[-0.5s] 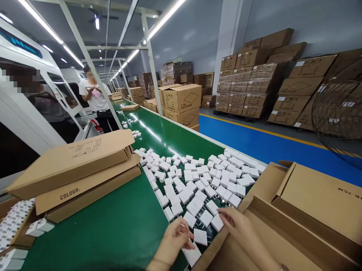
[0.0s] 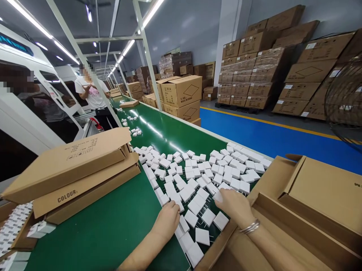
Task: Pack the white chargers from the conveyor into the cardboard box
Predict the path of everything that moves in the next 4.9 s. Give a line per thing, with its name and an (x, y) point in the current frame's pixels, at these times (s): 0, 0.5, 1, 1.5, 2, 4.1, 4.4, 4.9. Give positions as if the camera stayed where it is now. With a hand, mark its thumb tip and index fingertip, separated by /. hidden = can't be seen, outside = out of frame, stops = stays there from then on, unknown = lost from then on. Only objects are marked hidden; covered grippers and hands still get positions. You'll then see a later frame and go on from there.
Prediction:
bunch of white chargers: (179, 205) (183, 224) (131, 246) (128, 243) (131, 252) (118, 252) (114, 256) (110, 254)
bunch of white chargers: (218, 196) (220, 219) (176, 221) (131, 229) (136, 237) (132, 240) (130, 244) (126, 240)
left hand: (174, 212)/(180, 217) (180, 226)/(185, 223) (133, 236)/(121, 248) (128, 231)/(129, 236) (126, 268)/(134, 235) (119, 264)/(127, 242) (120, 265)/(126, 251) (179, 220)/(181, 220)
right hand: (216, 202)/(221, 202) (220, 218)/(220, 216) (184, 226)/(181, 222) (130, 240)/(133, 230) (138, 248)/(135, 231) unknown

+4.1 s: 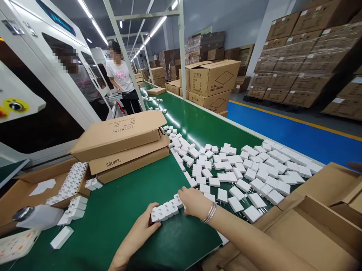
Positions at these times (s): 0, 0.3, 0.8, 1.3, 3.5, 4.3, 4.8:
bunch of white chargers: hidden hidden hidden (192, 191) (129, 222) stops
bunch of white chargers: hidden hidden (233, 202) (242, 196) (141, 217) stops
bunch of white chargers: hidden hidden hidden hidden (220, 178) (122, 230) (135, 222)
bunch of white chargers: hidden hidden hidden hidden (244, 177) (235, 190) (210, 190)
left hand: (158, 224)/(161, 209) (159, 225)/(160, 216) (213, 203)/(213, 203) (191, 198)/(187, 194) (224, 183)/(222, 178) (124, 236)/(127, 230) (142, 224)/(141, 207)

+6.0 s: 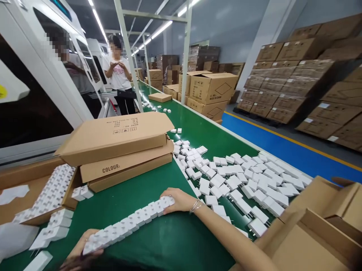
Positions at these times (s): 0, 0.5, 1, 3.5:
right hand: (163, 216)/(160, 203) (242, 207)/(245, 206) (232, 204)/(231, 204) (257, 210)/(262, 212)

